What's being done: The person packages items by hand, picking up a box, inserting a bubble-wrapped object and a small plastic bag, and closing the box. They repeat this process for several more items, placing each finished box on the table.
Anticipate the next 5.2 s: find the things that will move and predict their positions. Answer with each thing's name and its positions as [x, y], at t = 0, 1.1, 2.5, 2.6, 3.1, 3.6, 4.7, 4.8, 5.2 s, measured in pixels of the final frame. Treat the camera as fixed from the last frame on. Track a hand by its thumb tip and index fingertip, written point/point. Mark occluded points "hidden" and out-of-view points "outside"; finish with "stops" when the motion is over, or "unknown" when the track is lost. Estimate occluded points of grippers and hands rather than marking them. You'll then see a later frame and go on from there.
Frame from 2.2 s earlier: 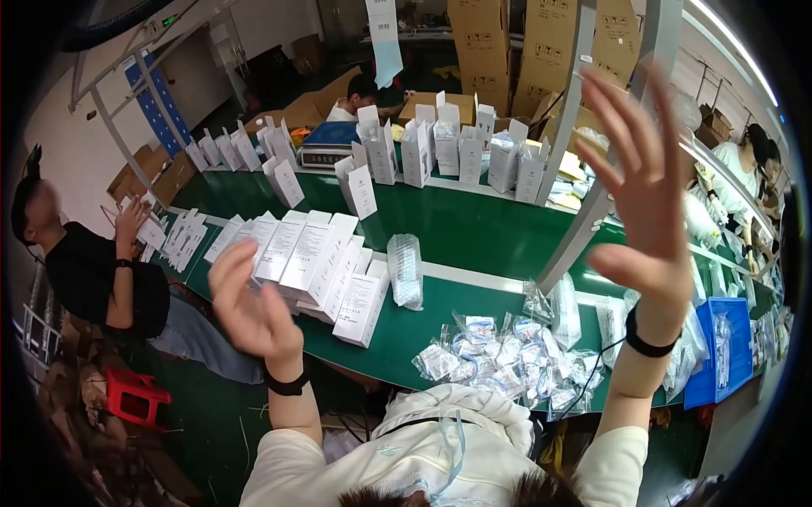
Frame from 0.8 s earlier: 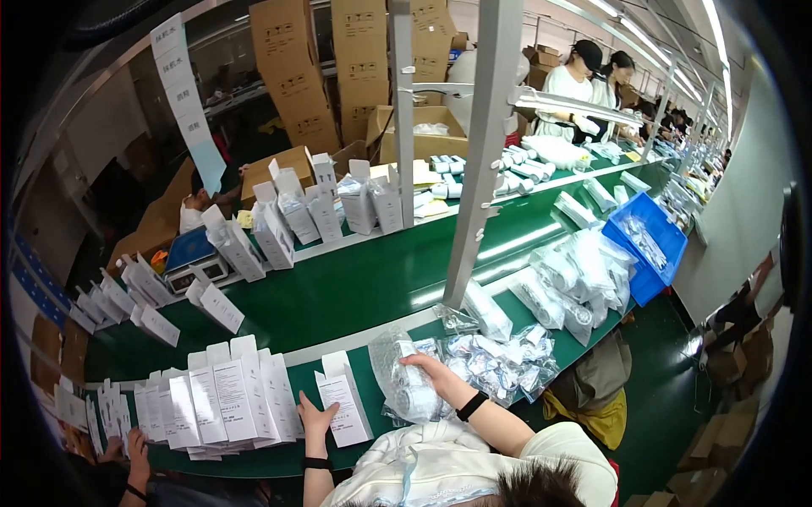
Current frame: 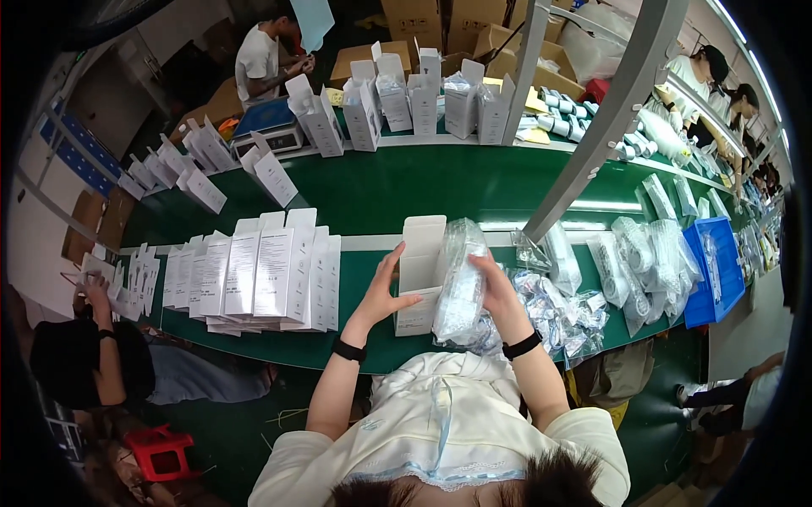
white carton box: [419, 279] [405, 263] [385, 270] [388, 269] [387, 267] [373, 227] [347, 213] stops
white carton box: hidden hidden [283, 269] [283, 269] [283, 269] [280, 261] [439, 239] stops
bubble-wrapped device: [459, 281] [407, 259] hidden hidden hidden hidden hidden hidden hidden
small plastic accessory bag: hidden hidden [388, 273] [389, 270] [394, 272] [376, 231] hidden hidden hidden
left hand: [421, 299]/[403, 253] [424, 291]/[386, 273] [375, 275]/[372, 271] [376, 274]/[373, 270] [381, 282]/[374, 272] [303, 306]/[268, 265] [435, 280]/[419, 238] [433, 279]/[419, 243] [440, 282]/[413, 253]
right hand: [471, 259]/[469, 241] [432, 292]/[428, 270] [405, 293]/[403, 282] [402, 292]/[403, 280] [406, 314]/[391, 292] [376, 264]/[391, 211] [553, 248]/[564, 229] [548, 250]/[559, 230] [596, 236]/[616, 225]

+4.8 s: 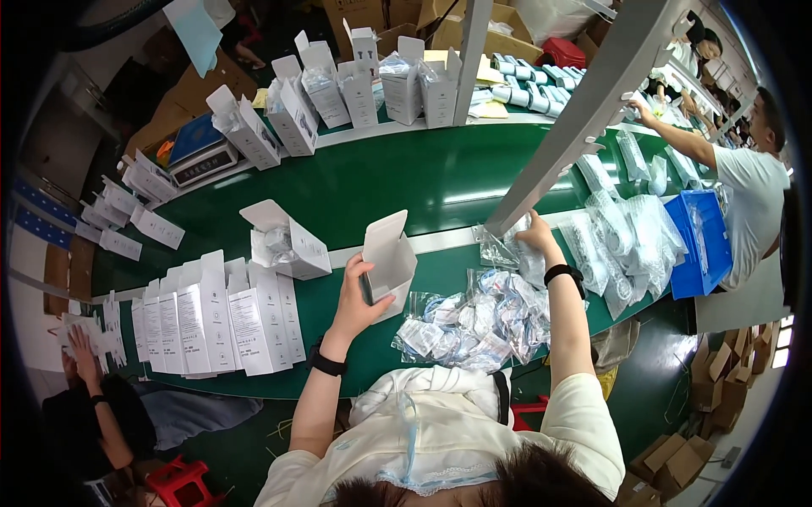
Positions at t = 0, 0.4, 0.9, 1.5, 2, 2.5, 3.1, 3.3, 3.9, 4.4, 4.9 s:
white carton box: [388, 265] [385, 264] [369, 287] [365, 291] [362, 294] [359, 291] [342, 225] [332, 224] stops
white carton box: [256, 323] [256, 323] [256, 323] [256, 323] [256, 323] [256, 323] [277, 349] [289, 332] [398, 268] [385, 272] [386, 271]
bubble-wrapped device: [527, 251] [543, 243] [363, 244] [368, 298] [366, 293] hidden hidden hidden hidden hidden hidden
bubble-wrapped device: hidden hidden [583, 250] [583, 250] [583, 250] [583, 250] [583, 250] [583, 250] [583, 250] [584, 253] [428, 240]
small plastic accessory bag: hidden hidden hidden [492, 281] [421, 296] [359, 302] [344, 229] [335, 228] stops
left hand: [392, 297]/[369, 264] [401, 298]/[365, 276] [403, 295]/[367, 287] [373, 313]/[355, 292] [363, 300]/[362, 292] [360, 295]/[353, 283] [300, 392]/[243, 363] [327, 379]/[260, 364] [413, 313]/[384, 261] [404, 303]/[367, 273] [416, 292]/[376, 276]
right hand: [518, 233]/[527, 209] [572, 234]/[593, 214] [370, 266]/[382, 239] [485, 287]/[482, 267] [442, 275]/[453, 250] [398, 314]/[378, 282] [346, 260]/[365, 205] [358, 263]/[385, 205] [560, 233]/[576, 219] [576, 237]/[583, 216] [437, 231]/[467, 209]

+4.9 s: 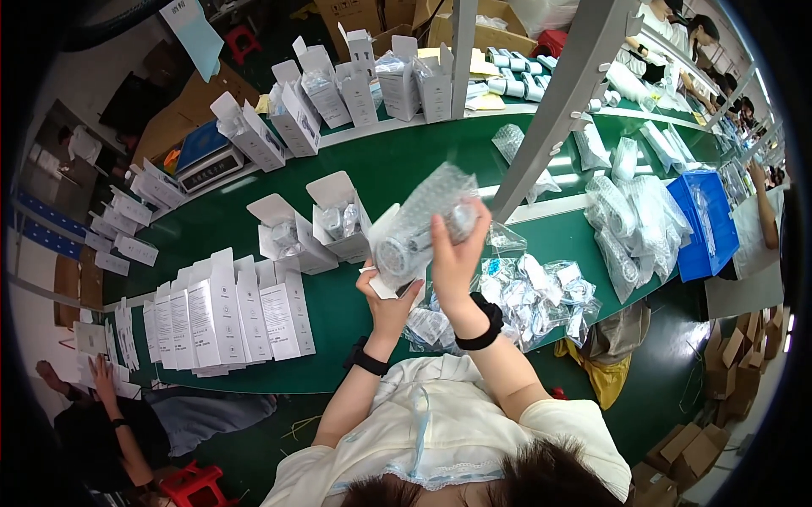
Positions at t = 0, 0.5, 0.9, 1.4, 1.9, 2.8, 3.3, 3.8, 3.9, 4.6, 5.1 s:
white carton box: [391, 264] [369, 289] [367, 290] [361, 283] [364, 282] [375, 219] stops
white carton box: [287, 313] [287, 313] [287, 313] [287, 313] [287, 313] [286, 318] [325, 344] [308, 348] [319, 319] [370, 267] [341, 300]
bubble-wrapped device: [425, 224] [371, 292] [369, 295] hidden hidden hidden hidden hidden hidden hidden hidden
bubble-wrapped device: [516, 152] [516, 152] [516, 152] [516, 152] [516, 152] [516, 152] [463, 175] [548, 216] [545, 220] [385, 238] [342, 302]
small plastic accessory bag: hidden hidden [533, 253] [357, 295] [367, 293] [376, 224] stops
left hand: [422, 283]/[381, 268] [390, 317]/[346, 298] [373, 313]/[359, 296] [356, 293]/[350, 290] [361, 289]/[355, 287] [308, 337]/[286, 309] [316, 344]/[283, 334] [298, 357]/[270, 338] [331, 348]/[293, 315] [403, 295]/[358, 283] [365, 325]/[321, 316]
right hand: [436, 219]/[463, 196] [520, 262]/[528, 246] [530, 258]/[540, 238] [369, 308]/[365, 295] [380, 328]/[379, 307] [399, 256]/[415, 199] [467, 180]/[469, 154] [540, 203]/[545, 182] [540, 212]/[541, 187] [396, 253]/[431, 217] [505, 272]/[511, 255]

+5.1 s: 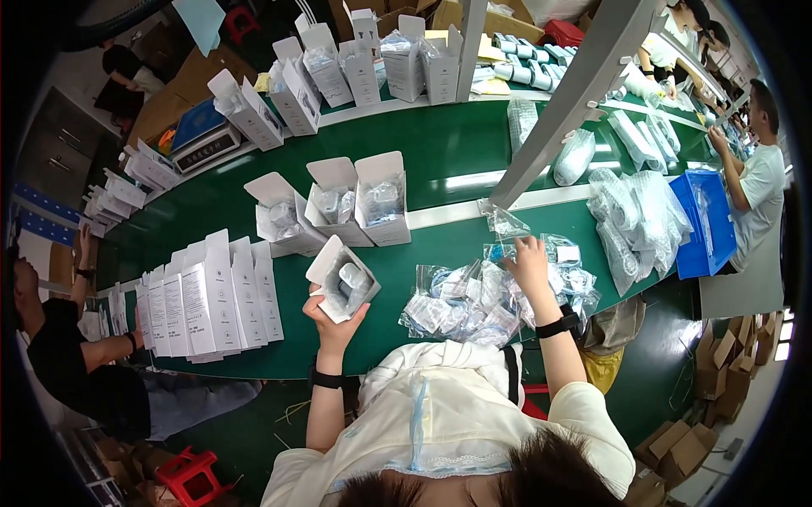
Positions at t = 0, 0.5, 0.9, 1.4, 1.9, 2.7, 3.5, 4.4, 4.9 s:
white carton box: [284, 217] [284, 217] [284, 217] [284, 217] [284, 217] [284, 217] [284, 217] [276, 187] [219, 151]
white carton box: [335, 202] [335, 202] [335, 202] [335, 202] [335, 202] [335, 202] [335, 202] [374, 106] [293, 109]
white carton box: [382, 199] [382, 199] [382, 199] [382, 199] [382, 199] [382, 199] [369, 115] [266, 118] [266, 118]
white carton box: [343, 280] [335, 280] [336, 276] [338, 272] [327, 277] [321, 278] [196, 145] [205, 173] [205, 173]
bubble-wrapped device: [348, 284] [336, 284] [324, 288] hidden hidden hidden hidden hidden hidden
small plastic accessory bag: [339, 205] [339, 205] [339, 205] [339, 205] [339, 205] [339, 205] [339, 205] [389, 116] hidden
small plastic accessory bag: [382, 200] [382, 200] [382, 200] [382, 200] [382, 200] [382, 200] [377, 120] hidden hidden
small plastic accessory bag: hidden [484, 252] [472, 244] [360, 263] [342, 294] [338, 288] [191, 139] hidden hidden
left hand: [366, 307]/[322, 297] [344, 298]/[330, 289] [335, 280]/[329, 280] [337, 275]/[331, 273] [325, 278]/[322, 278] [348, 301]/[322, 280] [202, 147]/[172, 143] [267, 172]/[270, 157] [215, 219]/[183, 199]
right hand: [509, 258]/[515, 241] [503, 241]/[509, 232] [484, 235]/[488, 224] [385, 260]/[373, 255] [358, 305]/[352, 291] [371, 312]/[362, 301] [382, 147]/[403, 92] [393, 148]/[429, 105] [275, 284]/[273, 249]

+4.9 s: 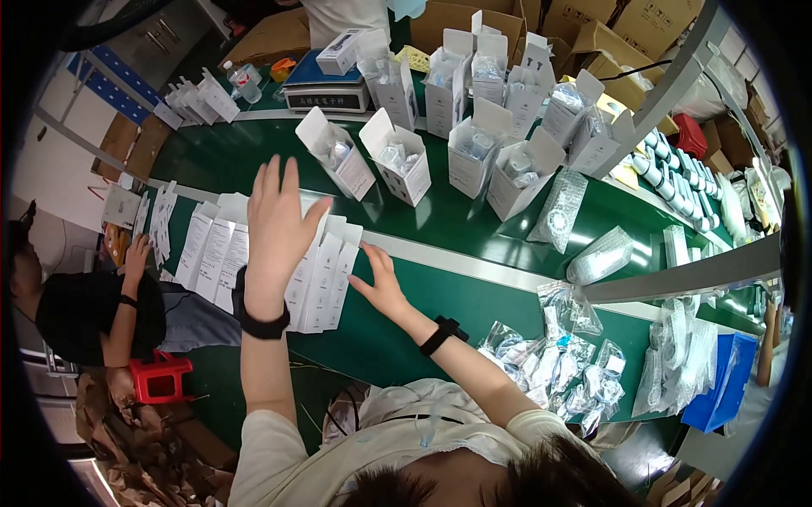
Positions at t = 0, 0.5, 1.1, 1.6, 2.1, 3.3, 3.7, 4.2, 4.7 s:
white carton box: [294, 264] [352, 251] [461, 268] [471, 256] [446, 276] [442, 285] [537, 169] [533, 178] [533, 178]
white carton box: hidden hidden hidden hidden hidden [316, 273] [389, 297] [428, 311] [467, 279]
bubble-wrapped device: [558, 209] [558, 209] [533, 207] [584, 227] [448, 290] hidden hidden hidden hidden
bubble-wrapped device: [600, 256] [600, 256] [600, 256] [600, 256] [600, 256] [600, 256] [600, 256] [522, 235] [580, 246]
left hand: [322, 201]/[291, 162] [346, 311]/[335, 268] [453, 303]/[448, 255] [467, 293]/[445, 255] [449, 310]/[418, 275] [339, 274]/[316, 240] [399, 332]/[395, 292] [441, 306]/[432, 264] [465, 304]/[456, 262]
right hand: [350, 280]/[363, 244] [356, 294]/[368, 253] [530, 191]/[556, 173] [594, 245]/[629, 214] [497, 300]/[500, 280] [443, 320]/[458, 274] [508, 191]/[565, 157] [524, 230]/[554, 220] [595, 244]/[619, 239]

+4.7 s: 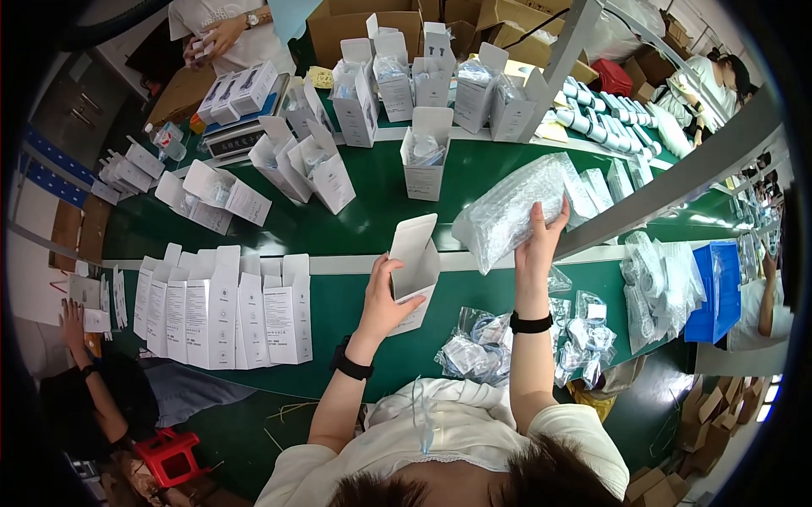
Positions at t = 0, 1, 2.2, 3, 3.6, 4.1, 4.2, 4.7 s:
white carton box: [412, 273] [407, 289] [437, 278] [476, 176] [462, 182] stops
white carton box: [287, 313] [287, 313] [287, 313] [397, 319] [428, 316] [456, 287] [454, 293] [466, 290]
bubble-wrapped device: [518, 209] [425, 294] hidden hidden hidden hidden hidden hidden
bubble-wrapped device: [579, 196] [579, 196] [579, 196] [579, 196] [544, 198] [637, 257] [588, 267] [543, 312]
small plastic accessory bag: hidden [552, 314] [445, 288] [477, 175] [461, 178] stops
left hand: [418, 298]/[394, 258] [411, 320]/[375, 295] [416, 286]/[408, 283] [421, 337]/[394, 296] [436, 311]/[417, 278] [475, 296]/[446, 277] [477, 298]/[449, 280] [473, 314]/[467, 297]
right hand: [531, 202]/[558, 192] [540, 326]/[552, 304] [435, 320]/[428, 301] [462, 204]/[486, 164] [523, 201]/[539, 169] [514, 241]/[546, 215] [483, 274]/[485, 245] [495, 349]/[492, 331]

